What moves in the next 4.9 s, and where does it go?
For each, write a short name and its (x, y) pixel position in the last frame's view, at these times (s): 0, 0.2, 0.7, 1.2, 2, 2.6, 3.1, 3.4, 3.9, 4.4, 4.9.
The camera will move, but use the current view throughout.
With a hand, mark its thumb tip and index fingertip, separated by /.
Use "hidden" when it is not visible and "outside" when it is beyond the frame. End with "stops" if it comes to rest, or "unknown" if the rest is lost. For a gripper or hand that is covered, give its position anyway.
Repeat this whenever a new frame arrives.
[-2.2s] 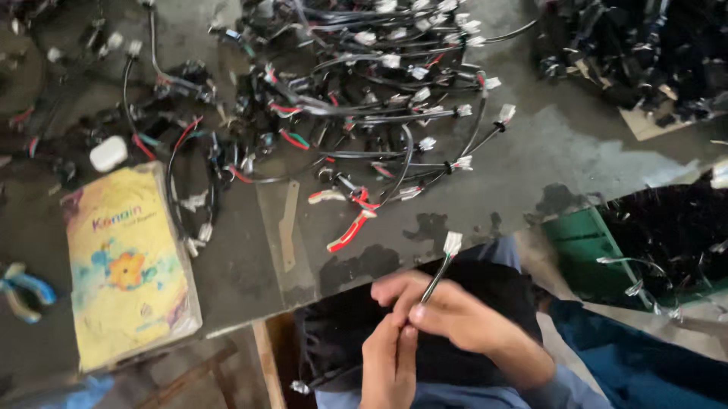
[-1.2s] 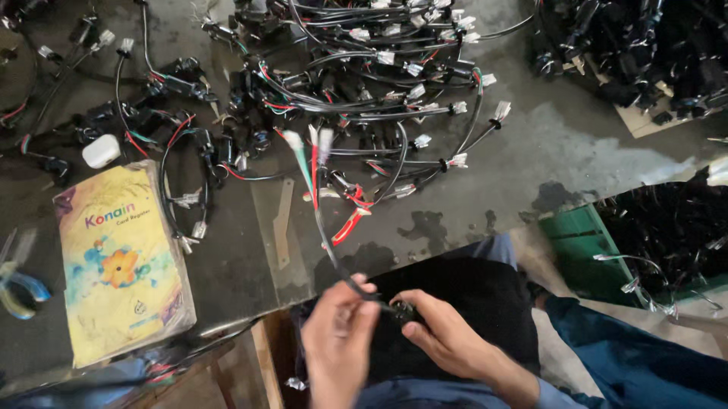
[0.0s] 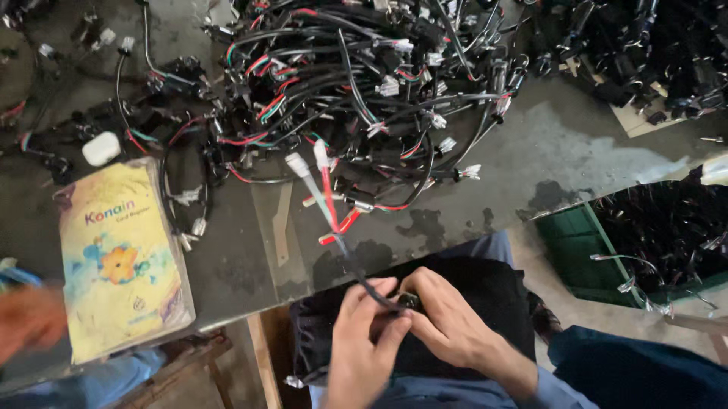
red and white long-nose pliers: (347, 214) (347, 214) (347, 214) (348, 278) (359, 330) (353, 331) (360, 335) (363, 321) (370, 328) (344, 308) (331, 238)
black ignition switch with cable: (366, 286) (360, 291) (368, 299) (400, 239) (332, 280) (322, 286) (330, 284) (329, 286) (330, 327) (553, 147) hidden
black ignition switch with cable: (392, 207) (392, 207) (392, 207) (392, 207) (392, 207) (392, 207) (392, 207) (392, 207) (392, 207) (392, 207) (470, 188)
left hand: (402, 315)/(391, 283) (410, 311)/(412, 296) (428, 328)/(424, 306) (353, 294)/(342, 283) (376, 346)/(363, 325) (371, 337)/(359, 333) (378, 346)/(362, 330) (380, 325)/(365, 319) (380, 334)/(369, 311) (352, 318)/(334, 311) (342, 257)/(315, 225)
right hand: (408, 316)/(407, 292) (409, 320)/(410, 300) (428, 321)/(414, 325) (421, 286)/(417, 268) (382, 318)/(370, 292) (373, 313)/(363, 291) (378, 310)/(375, 283) (376, 311)/(376, 288) (391, 349)/(387, 321) (525, 179)/(553, 166) (461, 215)/(460, 198)

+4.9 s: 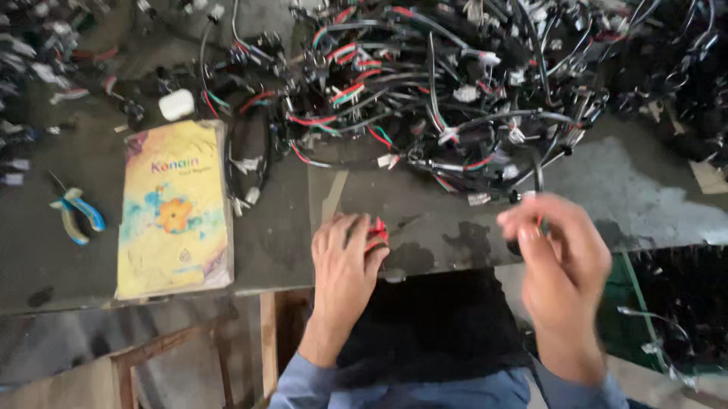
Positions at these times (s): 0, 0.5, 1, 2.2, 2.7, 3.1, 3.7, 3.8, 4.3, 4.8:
red and white long-nose pliers: (379, 233) (374, 234) (374, 234) (374, 234) (374, 234) (374, 234) (377, 246) (372, 289) (413, 333) (399, 328)
black ignition switch with cable: (537, 210) (422, 320) (437, 337) (373, 305) (370, 317) (365, 320) (426, 262) (422, 259) (383, 291) (388, 266)
left hand: (385, 252)/(367, 217) (415, 347)/(427, 346) (427, 352)/(424, 353) (400, 330)/(384, 304) (417, 349)/(414, 324) (405, 361)/(413, 337) (381, 264)/(367, 243) (382, 300)/(369, 289) (422, 335)/(415, 320) (392, 344)/(388, 328)
right hand: (519, 234)/(521, 218) (454, 319)/(424, 315) (453, 280)/(443, 306) (410, 345)/(409, 314) (416, 349)/(414, 328) (423, 350)/(417, 337) (441, 310)/(441, 287) (440, 314)/(436, 294) (429, 339)/(417, 304) (424, 320)/(418, 293)

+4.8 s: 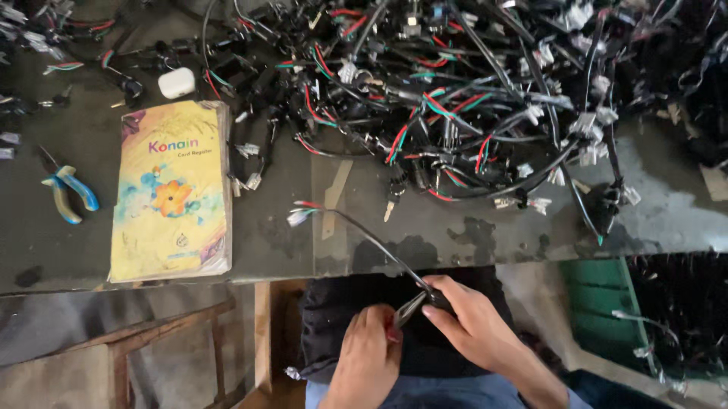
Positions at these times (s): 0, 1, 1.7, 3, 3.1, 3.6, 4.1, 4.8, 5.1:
red and white long-nose pliers: (400, 318) (408, 311) (408, 322) (372, 220) (372, 218) (376, 221) (381, 225) (401, 223) (420, 205)
black ignition switch with cable: (392, 256) (388, 251) (382, 278) hidden hidden hidden hidden hidden hidden
tangled bunch of black wired switches: (449, 114) (449, 114) (449, 114) (431, 41) (426, 43) (418, 149) (441, 118) (445, 128) (460, 112)
left hand: (393, 334)/(390, 318) (420, 320)/(407, 311) (413, 328)/(400, 319) (386, 228)/(358, 206) (388, 227)/(358, 204) (392, 232)/(368, 209) (400, 246)/(376, 211) (411, 231)/(403, 212) (337, 163)/(343, 140)
right hand: (427, 312)/(423, 284) (424, 304)/(432, 283) (424, 322)/(429, 304) (453, 85)/(462, 5) (454, 89)/(463, 30) (457, 174)/(450, 153) (471, 155)/(465, 111) (496, 164)/(458, 129) (493, 183)/(491, 135)

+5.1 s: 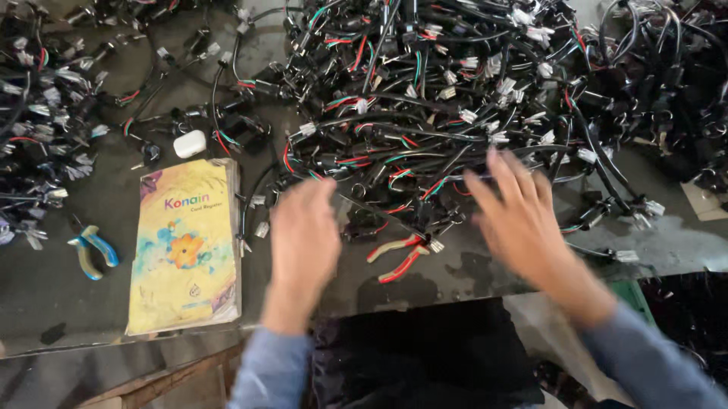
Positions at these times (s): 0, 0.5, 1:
black ignition switch with cable: (366, 208) (375, 88) (404, 196)
left hand: (329, 211)/(333, 189) (275, 83)/(273, 78) (384, 165)/(385, 145)
right hand: (479, 219)/(471, 175) (484, 241)/(500, 232) (480, 239)/(494, 233)

